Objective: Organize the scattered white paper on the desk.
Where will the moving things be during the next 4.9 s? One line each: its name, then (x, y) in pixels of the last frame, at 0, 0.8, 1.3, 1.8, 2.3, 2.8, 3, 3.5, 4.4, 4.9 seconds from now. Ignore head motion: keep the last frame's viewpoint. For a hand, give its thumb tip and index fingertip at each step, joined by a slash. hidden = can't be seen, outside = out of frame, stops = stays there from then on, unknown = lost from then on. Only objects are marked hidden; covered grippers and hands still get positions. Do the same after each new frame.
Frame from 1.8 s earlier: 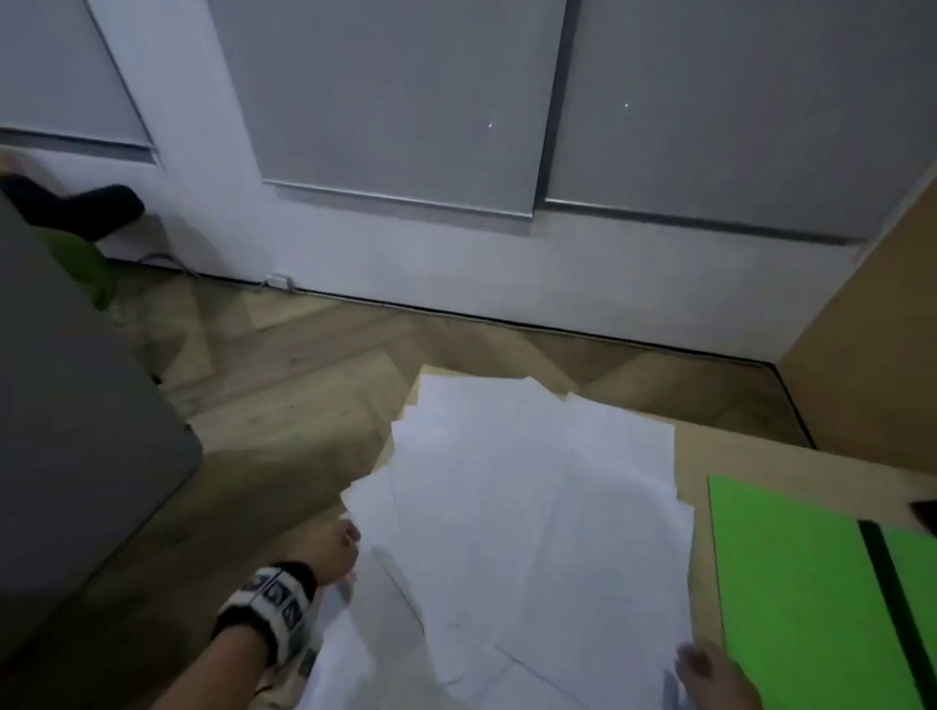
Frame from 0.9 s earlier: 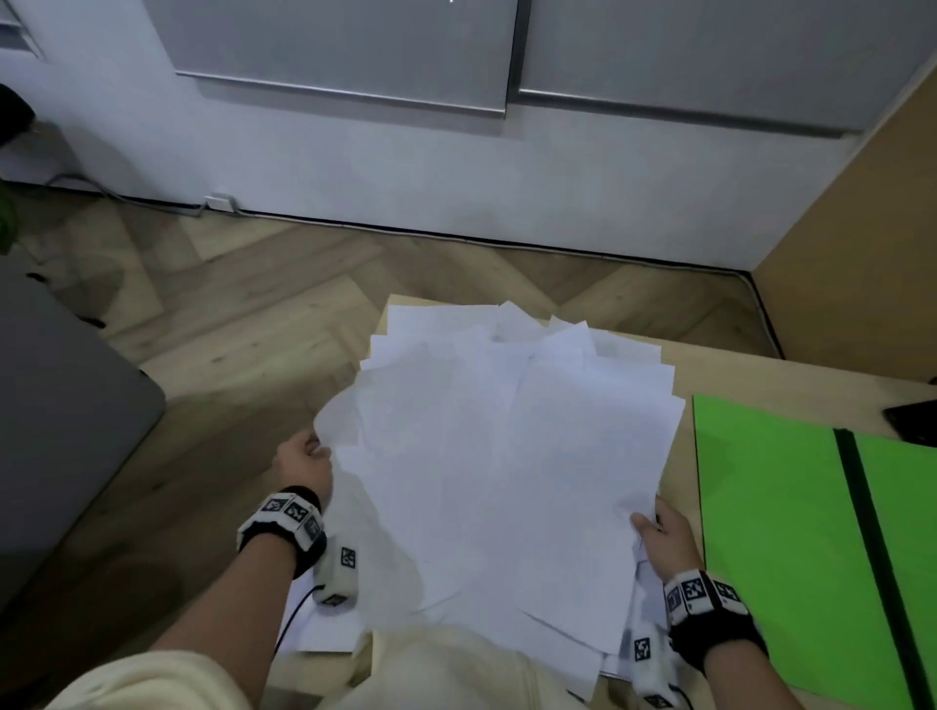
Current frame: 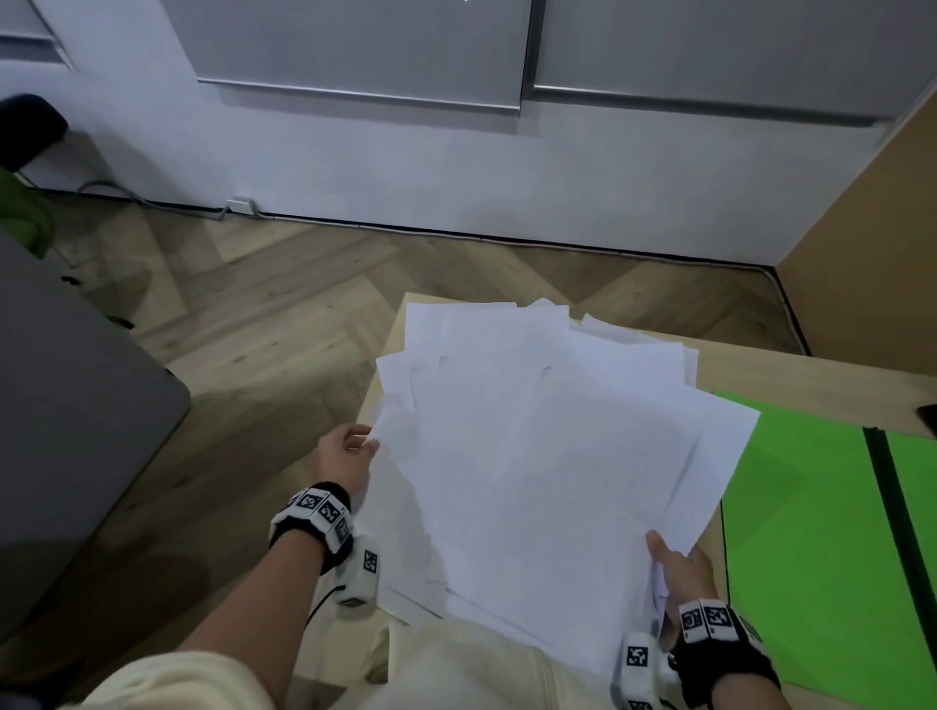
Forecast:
stack of white paper sheets: (530, 486) (516, 496) (509, 482) (503, 477) (498, 476) (505, 470) (502, 472) (496, 478) (488, 471) (479, 462)
left hand: (373, 443)/(367, 437) (394, 460)/(385, 460) (447, 467)/(423, 469) (447, 478)/(419, 476) (396, 471)/(364, 476) (408, 468)/(386, 466) (397, 468)/(390, 466) (387, 472)/(380, 472) (393, 477)/(379, 475) (384, 474)/(371, 487)
right hand: (647, 536)/(659, 541) (605, 556)/(612, 556) (574, 512)/(582, 516) (539, 509)/(563, 506) (616, 501)/(645, 483) (588, 492)/(612, 494) (586, 513)/(603, 507) (590, 506)/(599, 499) (601, 462)/(646, 460) (596, 484)/(640, 478)

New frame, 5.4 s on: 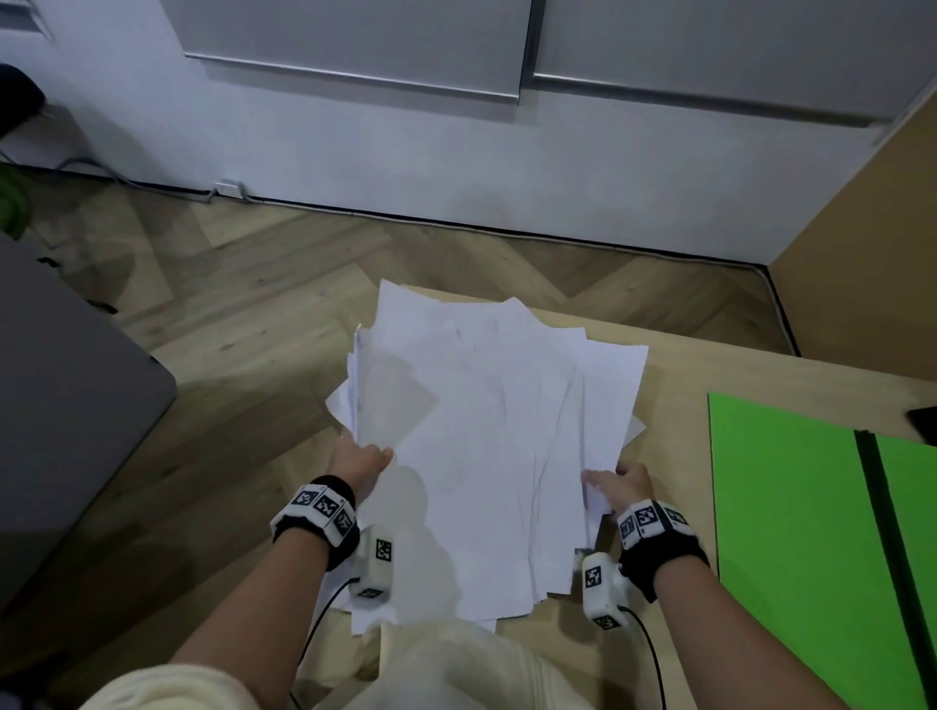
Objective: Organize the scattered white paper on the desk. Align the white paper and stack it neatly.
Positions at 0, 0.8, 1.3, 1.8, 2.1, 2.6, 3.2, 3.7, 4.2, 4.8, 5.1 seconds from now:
stack of white paper sheets: (480, 457) (507, 455) (514, 455) (503, 479) (511, 461) (505, 480) (563, 322) (577, 312) (549, 354) (552, 361) (541, 351)
left hand: (386, 455)/(373, 455) (421, 423)/(393, 428) (452, 439)/(423, 426) (445, 472)/(416, 451) (443, 463)/(425, 439) (436, 461)/(426, 449) (482, 375)/(464, 361) (485, 365)/(448, 336) (466, 390)/(444, 355) (488, 394)/(467, 355) (471, 374)/(454, 331)
right hand: (580, 480)/(593, 477) (582, 451)/(608, 461) (579, 464)/(602, 471) (557, 496)/(599, 484) (580, 499)/(582, 493) (560, 509)/(583, 494) (609, 412)/(627, 400) (628, 397)/(638, 389) (621, 414)/(622, 403) (632, 411)/(647, 378) (635, 398)/(653, 359)

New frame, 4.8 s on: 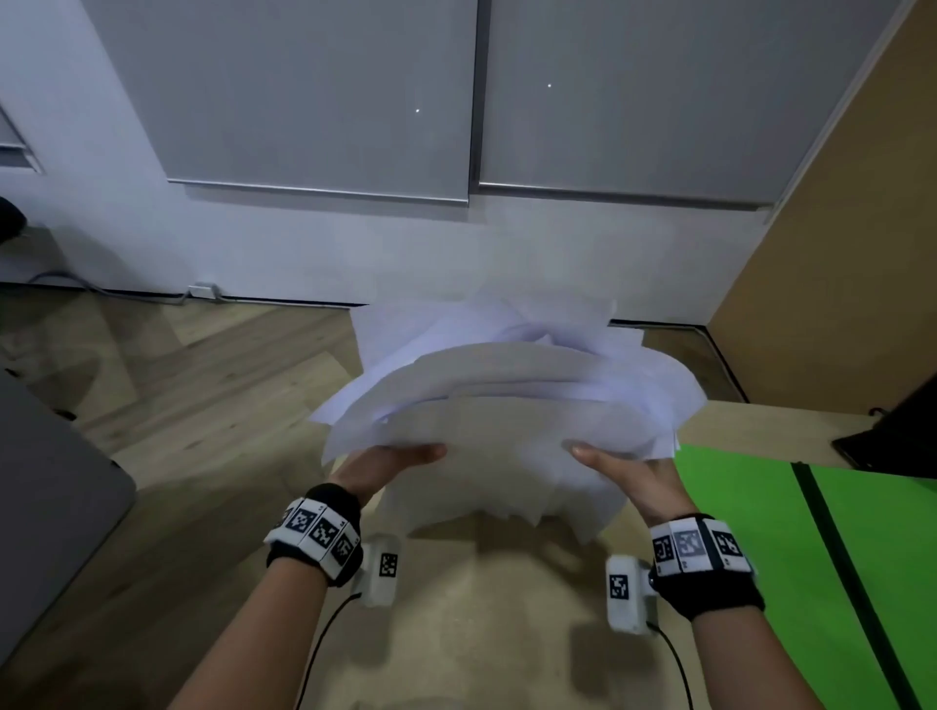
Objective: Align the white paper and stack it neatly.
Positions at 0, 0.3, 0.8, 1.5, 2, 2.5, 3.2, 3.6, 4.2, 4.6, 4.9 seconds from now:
stack of white paper sheets: (505, 417) (495, 409) (478, 402) (471, 401) (456, 505) (455, 567) (466, 572) (470, 563) (458, 556) (456, 543) (453, 545)
left hand: (451, 450)/(432, 420) (435, 434)/(419, 398) (423, 414)/(414, 387) (411, 398)/(399, 382) (391, 442)/(381, 439) (390, 551)/(377, 547) (408, 516)/(388, 531) (395, 530)/(378, 537) (395, 517)/(375, 527) (381, 523)/(369, 525) (396, 534)/(378, 542)
right hand: (577, 453)/(586, 424) (576, 441)/(588, 407) (554, 423)/(562, 397) (620, 437)/(620, 443) (593, 465)/(599, 478) (559, 593)/(571, 586) (582, 534)/(572, 541) (647, 530)/(633, 523) (611, 591)/(605, 584) (587, 589)/(578, 581) (559, 608)/(556, 607)

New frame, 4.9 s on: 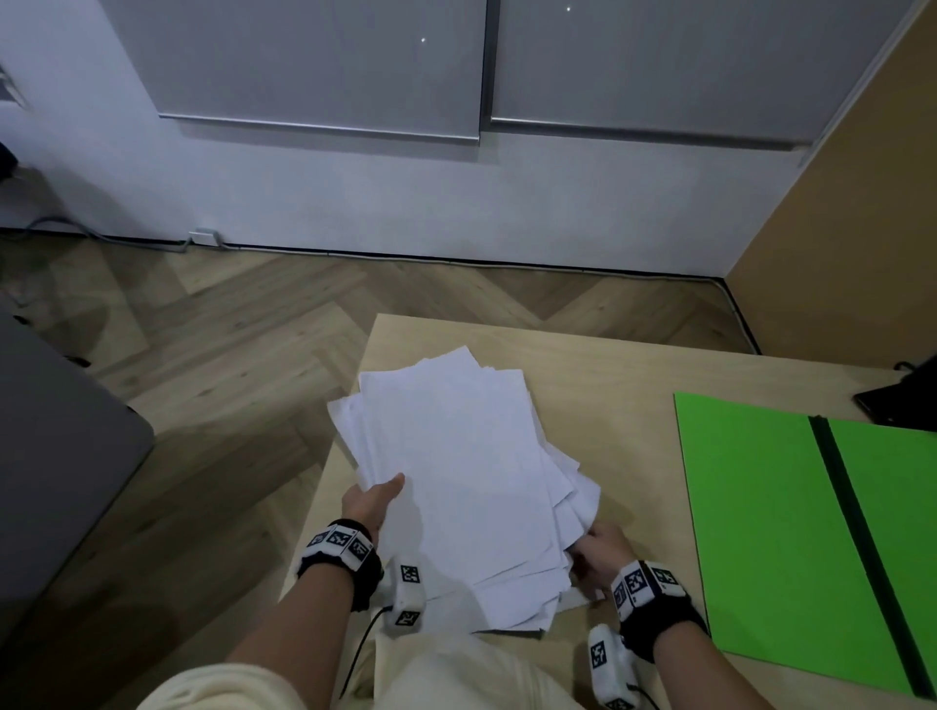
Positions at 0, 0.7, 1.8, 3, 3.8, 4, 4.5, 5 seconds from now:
stack of white paper sheets: (463, 490) (489, 493) (528, 370) (556, 314) (544, 379) (542, 385) (545, 379) (552, 378)
left hand: (407, 480)/(389, 487) (432, 467)/(423, 471) (476, 377)/(461, 335) (484, 360)/(469, 320) (460, 249)/(427, 325) (486, 264)/(464, 282) (486, 272)/(458, 285) (517, 319)/(494, 306)
right hand: (567, 552)/(564, 551) (536, 475)/(550, 479) (591, 378)/(604, 367) (622, 347)/(624, 335) (621, 367)/(608, 352) (607, 369)/(605, 349) (639, 331)/(623, 316) (650, 317)/(645, 322)

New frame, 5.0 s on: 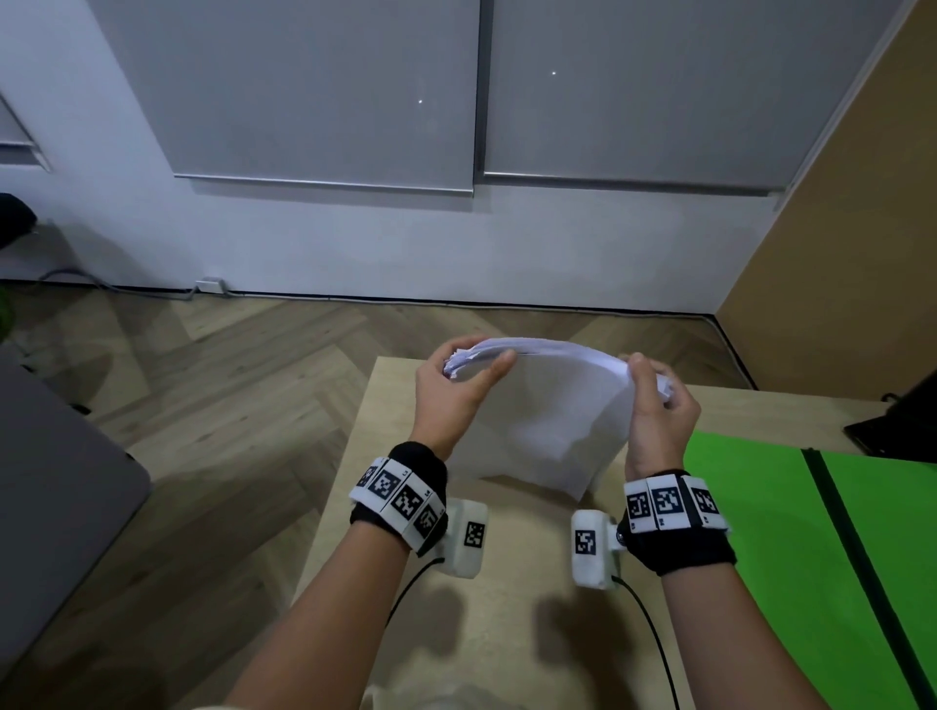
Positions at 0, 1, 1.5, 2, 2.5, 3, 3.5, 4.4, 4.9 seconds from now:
stack of white paper sheets: (545, 414) (531, 418) (537, 424) (518, 440) (496, 429) (510, 429) (500, 448) (527, 410) (524, 454)
left hand: (509, 359)/(489, 348) (480, 325)/(480, 352) (504, 375)/(476, 353) (468, 379)/(458, 376) (383, 385)/(383, 383) (415, 426)/(406, 405) (421, 414)/(410, 411) (422, 397)/(414, 397) (449, 430)/(441, 416)
right hand: (633, 355)/(629, 359) (585, 403)/(595, 391) (588, 407)/(597, 401) (548, 389)/(575, 408) (635, 411)/(639, 403) (594, 435)/(599, 426) (609, 407)/(597, 416) (617, 420)/(620, 407) (621, 423)/(613, 438)

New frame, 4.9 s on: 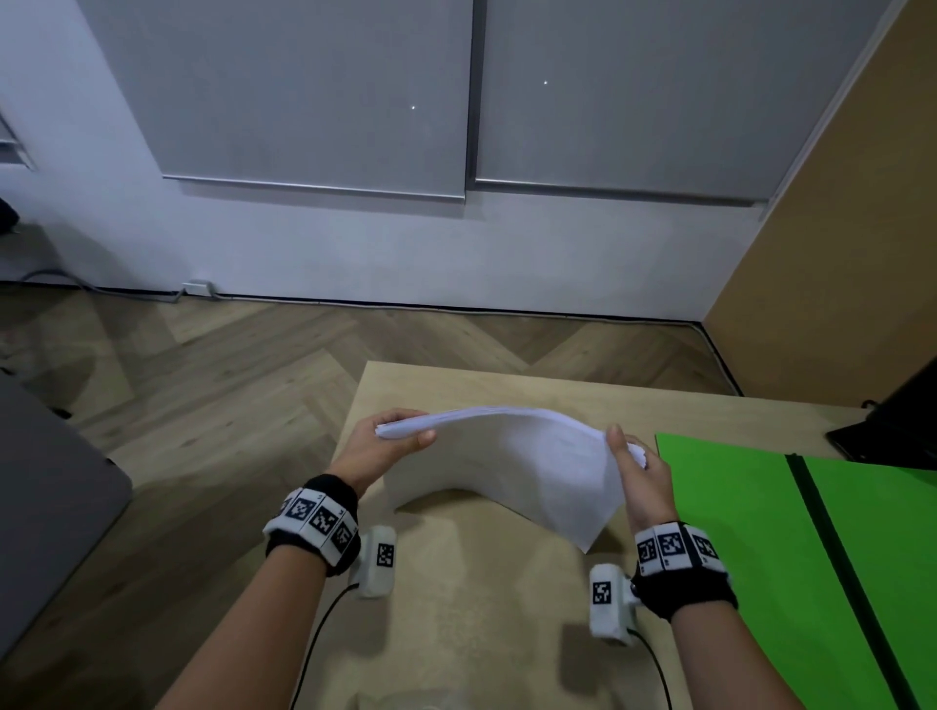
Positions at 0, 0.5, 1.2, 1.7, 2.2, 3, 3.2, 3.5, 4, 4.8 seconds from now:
stack of white paper sheets: (512, 460) (508, 441) (519, 440) (503, 427) (507, 422) (505, 429) (508, 431) (509, 429) (503, 428) (504, 435)
left hand: (437, 435)/(430, 421) (419, 422)/(403, 429) (506, 400)/(498, 411) (431, 379)/(440, 383) (458, 346)/(461, 357) (468, 379)/(474, 362) (468, 386)/(471, 367) (466, 393)/(469, 376) (459, 415)/(461, 402) (459, 366)/(470, 378)
right hand: (609, 429)/(600, 444) (606, 433)/(608, 429) (566, 365)/(557, 369) (608, 385)/(603, 378) (579, 364)/(562, 365) (543, 395)/(555, 387) (549, 395)/(565, 388) (549, 398)/(572, 390) (544, 418)/(572, 412) (572, 366)/(563, 398)

